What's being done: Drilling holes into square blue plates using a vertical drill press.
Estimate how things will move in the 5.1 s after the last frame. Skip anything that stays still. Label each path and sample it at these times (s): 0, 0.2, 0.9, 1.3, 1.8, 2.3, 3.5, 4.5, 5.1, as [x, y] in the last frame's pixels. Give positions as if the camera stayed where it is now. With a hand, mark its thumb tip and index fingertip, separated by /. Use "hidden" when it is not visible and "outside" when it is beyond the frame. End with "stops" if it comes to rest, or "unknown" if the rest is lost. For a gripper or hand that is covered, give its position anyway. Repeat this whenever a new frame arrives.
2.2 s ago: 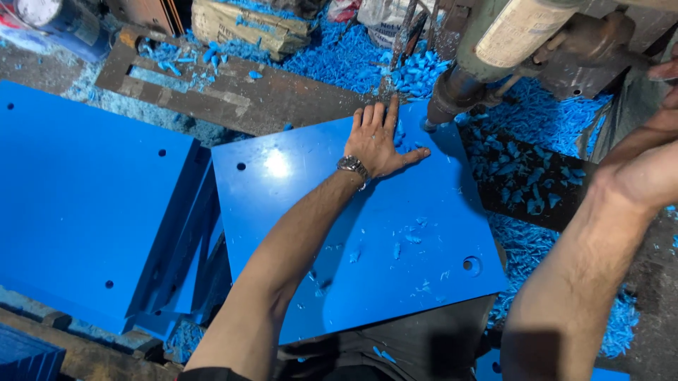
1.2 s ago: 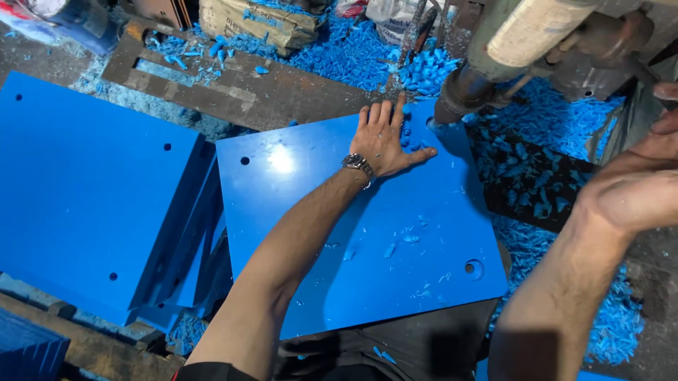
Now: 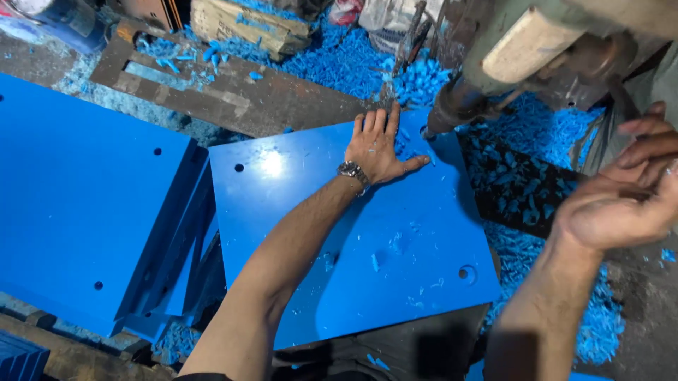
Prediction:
square blue plate with corner holes: [351, 224] [350, 231] [353, 234] [357, 240] [358, 281] [346, 265] [352, 220] [318, 232] [367, 237]
metal drill press feed handle: [625, 104] [623, 113] [568, 169] [567, 158] [607, 169] stops
left hand: [425, 167]/[391, 104] [424, 170]/[391, 106] [428, 174]/[394, 112] [430, 182]/[398, 118] [450, 225]/[422, 162] [507, 346]/[511, 310] [250, 307]/[249, 259] [207, 209]/[187, 191] [268, 193]/[256, 171]
right hand: [674, 168]/[625, 171] outside/[629, 169] [610, 63]/[577, 78] [578, 184]/[542, 199] [464, 211]/[477, 202] [543, 255]/[545, 259] [438, 271]/[477, 251] [437, 313]/[413, 279] [448, 364]/[452, 333]

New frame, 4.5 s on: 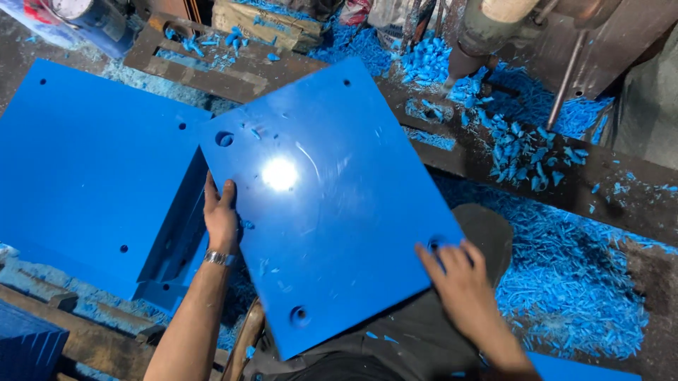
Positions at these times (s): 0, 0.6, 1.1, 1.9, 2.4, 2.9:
square blue plate with corner holes: [331, 203] [377, 208] [382, 207] [398, 208] [396, 212] [393, 216]
left hand: [229, 182]/[211, 168] [285, 167]/[274, 150] [304, 163]/[274, 132] [397, 128]/[386, 93] unknown
right hand: [444, 277]/[420, 244] [455, 329]/[459, 299] [452, 337]/[453, 303] [505, 306]/[524, 285] unknown

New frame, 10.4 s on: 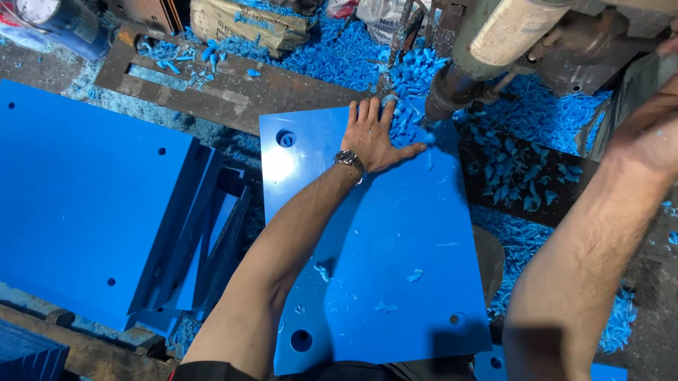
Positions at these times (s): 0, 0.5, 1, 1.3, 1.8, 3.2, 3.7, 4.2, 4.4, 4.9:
metal drill press feed handle: [644, 44] [637, 52] [640, 52] [633, 56] [620, 59] [617, 74] [617, 70] [550, 105] [537, 113] [574, 105]
right hand: outside/[664, 67] outside/[669, 86] outside/[659, 86] outside/[654, 101] outside/[642, 117] [669, 138]/[630, 125] [665, 142]/[619, 135] outside/[650, 99] [632, 22]/[590, 38] [572, 142]/[526, 161]

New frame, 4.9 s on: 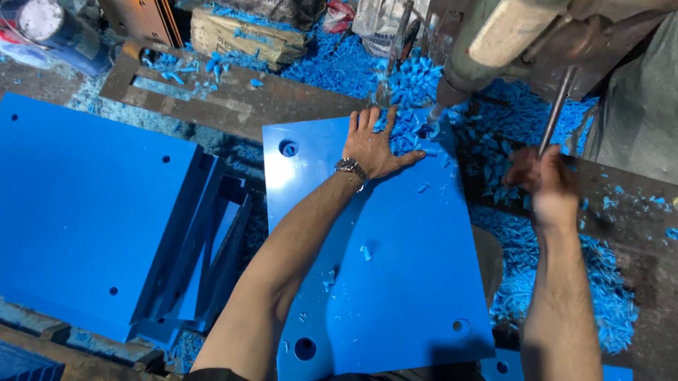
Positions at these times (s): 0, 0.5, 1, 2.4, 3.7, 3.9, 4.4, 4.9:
metal drill press feed handle: [557, 110] [559, 79] stops
left hand: [420, 158]/[390, 103] [427, 172]/[398, 115] [410, 167]/[400, 113] [325, 166]/[313, 152] [331, 173]/[320, 159] [411, 273]/[425, 242] [283, 145]/[255, 113] [274, 287]/[267, 275]
right hand: [557, 145]/[516, 164] [429, 140]/[446, 127] [403, 155]/[404, 156] [421, 152]/[428, 145] [456, 158]/[447, 172] [485, 209]/[491, 212] [486, 301]/[493, 303] [460, 299]/[474, 299]

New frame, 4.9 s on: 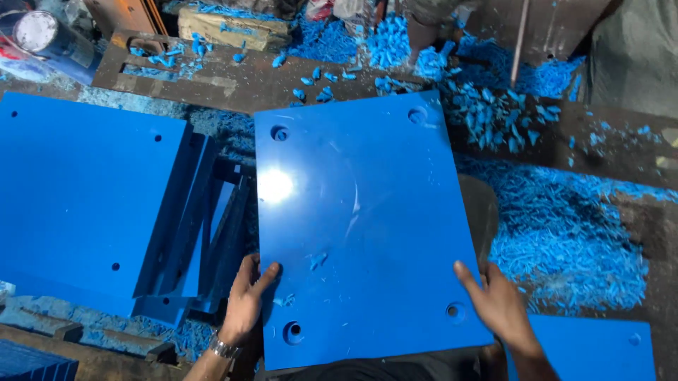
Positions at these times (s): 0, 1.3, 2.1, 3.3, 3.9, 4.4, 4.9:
square blue plate with corner holes: [366, 222] outside outside outside outside hidden hidden
square blue plate with corner holes: [72, 193] [72, 193] [72, 193] [72, 193] [72, 193] [72, 193] [281, 109]
left hand: [276, 268]/[270, 260] [518, 362]/[509, 362] [476, 334]/[474, 324] [517, 318]/[508, 310] [546, 298]/[549, 288] [363, 191]/[355, 175] [327, 204]/[315, 188]
right hand: [459, 270]/[475, 271] outside outside outside [522, 374]/[512, 371] unknown

